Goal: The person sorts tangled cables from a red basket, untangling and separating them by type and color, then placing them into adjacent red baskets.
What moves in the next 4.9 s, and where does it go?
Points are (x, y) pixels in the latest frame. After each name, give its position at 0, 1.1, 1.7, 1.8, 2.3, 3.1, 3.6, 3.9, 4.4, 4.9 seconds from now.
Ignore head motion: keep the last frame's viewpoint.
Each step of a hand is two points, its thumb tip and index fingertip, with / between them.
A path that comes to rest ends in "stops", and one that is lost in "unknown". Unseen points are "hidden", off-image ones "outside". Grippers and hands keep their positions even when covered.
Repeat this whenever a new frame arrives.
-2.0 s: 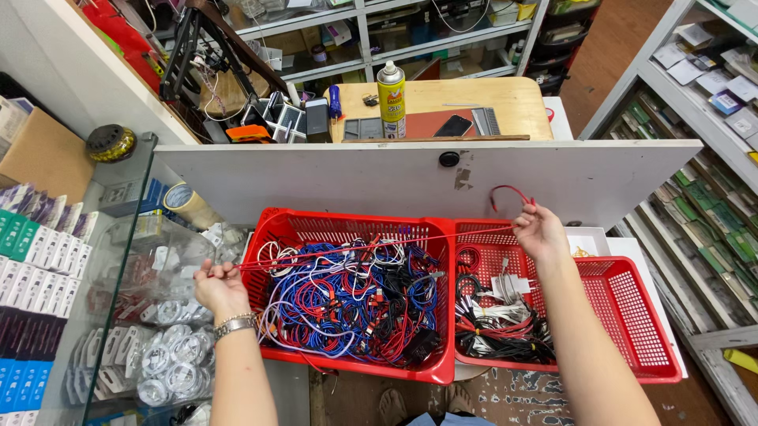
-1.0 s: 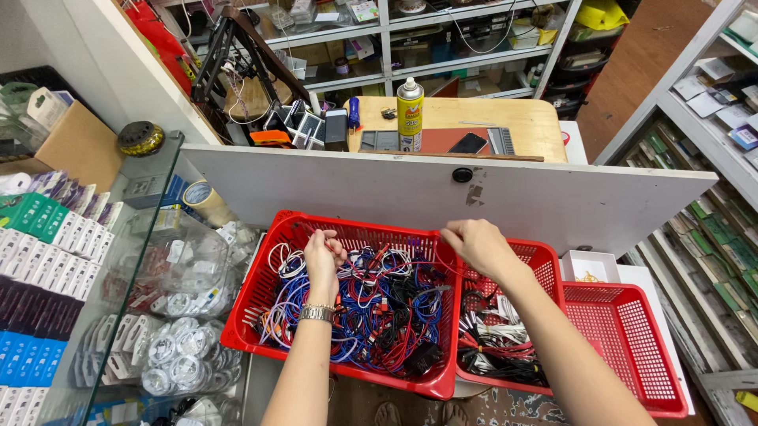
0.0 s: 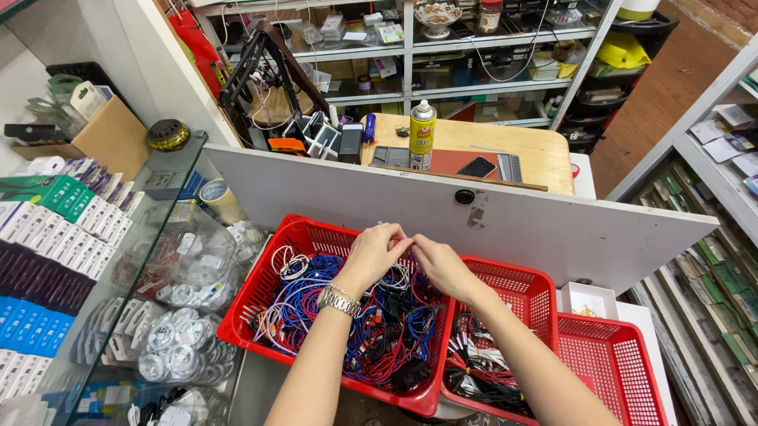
red charging cable: (405, 243) (403, 260) (379, 256) (382, 257) (374, 259) (392, 269) (356, 233) (342, 225) (385, 255) (399, 277)
left hand: (408, 239)/(399, 242) (389, 256)/(385, 272) (364, 210)/(376, 214) (367, 216)/(372, 217) (348, 266)/(334, 265) (403, 283)/(392, 299) (327, 202)/(342, 194) (362, 223)/(355, 223) (367, 233)/(378, 250) (397, 260)/(398, 287)
right hand: (416, 250)/(411, 244) (424, 269)/(420, 273) (404, 300)/(401, 317) (417, 300)/(417, 318) (499, 256)/(491, 270) (476, 264)/(467, 275) (450, 347)/(450, 356) (465, 321)/(457, 325) (464, 284)/(469, 284) (434, 253)/(425, 265)

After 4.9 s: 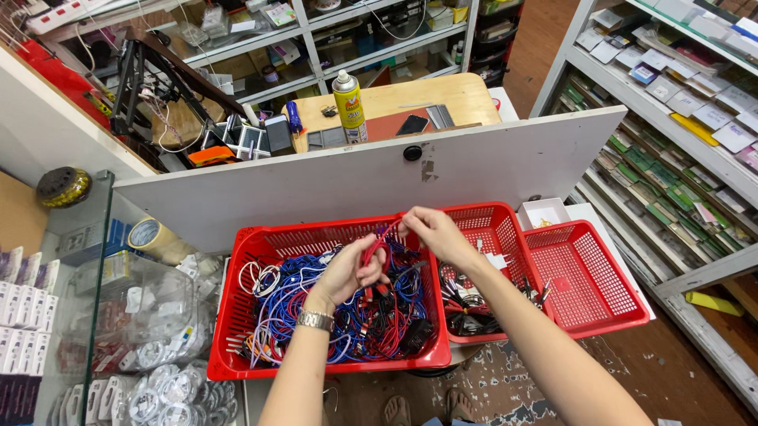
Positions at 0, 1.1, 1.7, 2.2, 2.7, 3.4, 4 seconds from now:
red charging cable: (377, 252) (427, 235) (453, 253) (458, 238) (485, 222) (444, 240) (448, 241)
left hand: (370, 237)/(378, 261) (414, 232)/(421, 231) (445, 249)/(448, 253) (455, 239)/(444, 246) (479, 227)/(465, 229) (415, 222)/(412, 219) (420, 228)/(420, 226)
right hand: (403, 218)/(398, 232) (455, 229)/(449, 226) (468, 230)/(460, 228) (467, 249)/(474, 243) (498, 218)/(491, 195) (450, 238)/(452, 219) (451, 233)/(448, 220)

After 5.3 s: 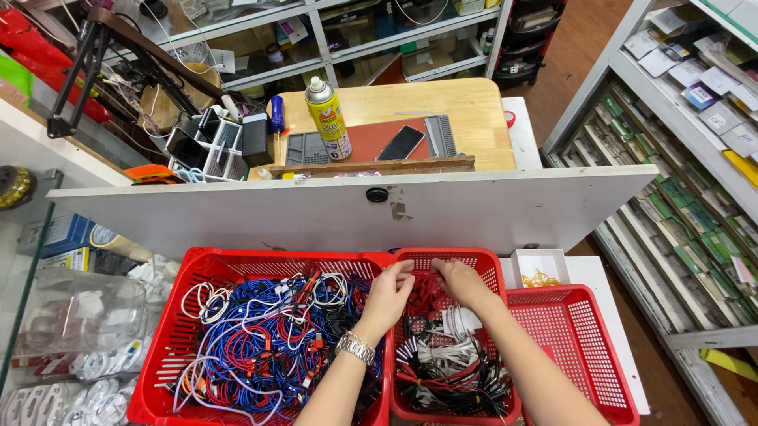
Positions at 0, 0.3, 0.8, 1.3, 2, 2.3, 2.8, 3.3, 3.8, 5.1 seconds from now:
red charging cable: (426, 288) (427, 283) (359, 305) (325, 344) (329, 376) (316, 325) (314, 308) (327, 347) (320, 342) (415, 300)
left hand: (412, 278)/(409, 262) (428, 287)/(407, 267) (361, 292)/(373, 293) (331, 321)/(345, 324) (344, 354)/(341, 355) (315, 316)/(322, 318) (297, 300)/(306, 309) (325, 327)/(334, 329) (321, 304)/(333, 308) (379, 299)/(382, 295)
right hand: (441, 283)/(437, 271) (438, 289)/(451, 277) (372, 303)/(386, 292) (337, 323)/(348, 315) (383, 257)/(390, 251) (389, 291)/(385, 287) (349, 347)/(354, 338) (332, 341)/(336, 329) (333, 350)/(330, 337) (423, 305)/(429, 284)

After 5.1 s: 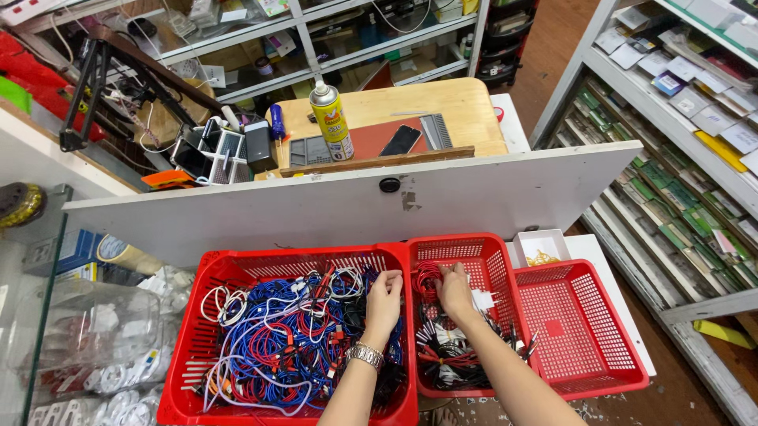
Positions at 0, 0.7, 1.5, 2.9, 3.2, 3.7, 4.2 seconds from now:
red charging cable: (429, 279) (427, 271) (464, 257) (458, 275) stops
pale lavender cable: (258, 355) (258, 355) (258, 355) (258, 355) (269, 361) (270, 360) (278, 360)
left hand: (398, 277)/(400, 275) (369, 280)/(376, 276) (440, 278)/(444, 274) (302, 286)/(307, 279) (230, 326)/(238, 321) (251, 306)/(248, 310) (257, 320)/(252, 324)
right hand: (436, 284)/(440, 264) (429, 267)/(441, 255) (472, 254)/(473, 243) (333, 287)/(332, 280) (285, 333)/(282, 328) (267, 314)/(267, 310) (308, 348)/(309, 336)

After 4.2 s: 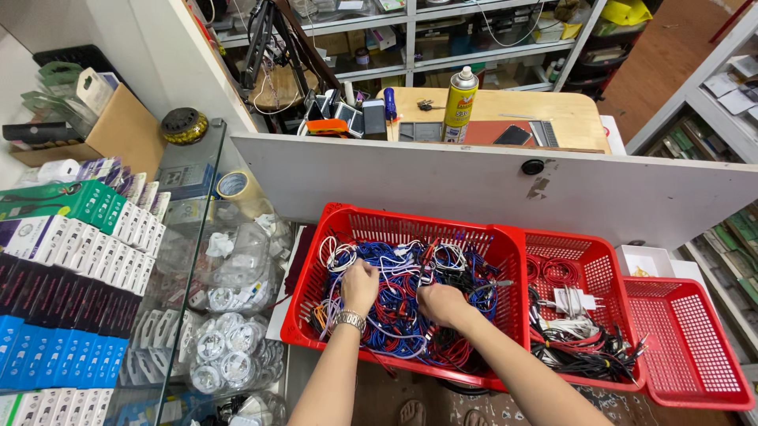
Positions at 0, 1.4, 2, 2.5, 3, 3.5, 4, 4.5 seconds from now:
pale lavender cable: (381, 310) (424, 335) (382, 231) (357, 222) (313, 262) (321, 253) (309, 270) (343, 249)
blue braided charging cable: hidden hidden hidden hidden hidden (380, 259) (388, 262) (399, 205)
left hand: (375, 268)/(368, 271) (382, 333)/(382, 313) (387, 221)/(382, 217) (337, 206)/(344, 193) (344, 264)/(337, 261) (353, 256)/(352, 256) (375, 263)/(370, 258) (372, 203)/(375, 202)
right hand: (421, 302)/(421, 292) (431, 253)/(431, 264) (401, 266)/(396, 227) (381, 254)/(385, 225) (404, 262)/(402, 261) (424, 297)/(425, 298) (414, 253)/(410, 247) (429, 213)/(436, 220)

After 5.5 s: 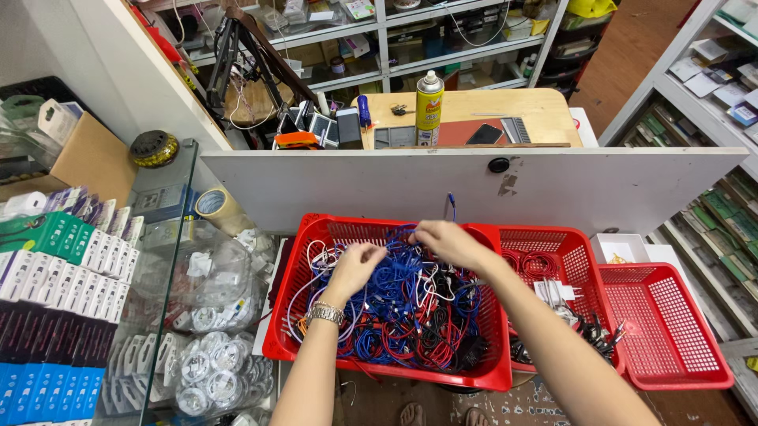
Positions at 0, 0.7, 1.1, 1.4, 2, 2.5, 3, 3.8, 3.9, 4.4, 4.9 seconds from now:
blue braided charging cable: (399, 240) (397, 206) (393, 210) (381, 261) (418, 213) (398, 236) (344, 259) (362, 241) (346, 240) (301, 378) (281, 416)
left hand: (386, 252)/(380, 253) (400, 243)/(402, 235) (391, 261)/(388, 277) (363, 260)/(368, 263) (428, 244)/(429, 240) (399, 228)/(419, 230) (335, 249)/(353, 242) (422, 281)/(417, 267) (394, 264)/(404, 272) (267, 327)/(277, 311) (243, 404)/(253, 382)
right hand: (412, 231)/(408, 235) (433, 220)/(425, 230) (416, 241)/(410, 250) (409, 280)/(413, 294) (448, 180)/(464, 209) (422, 276)/(423, 278) (470, 301)/(450, 278) (386, 204)/(374, 219) (379, 216)/(354, 201) (361, 314)/(350, 325) (299, 409)/outside

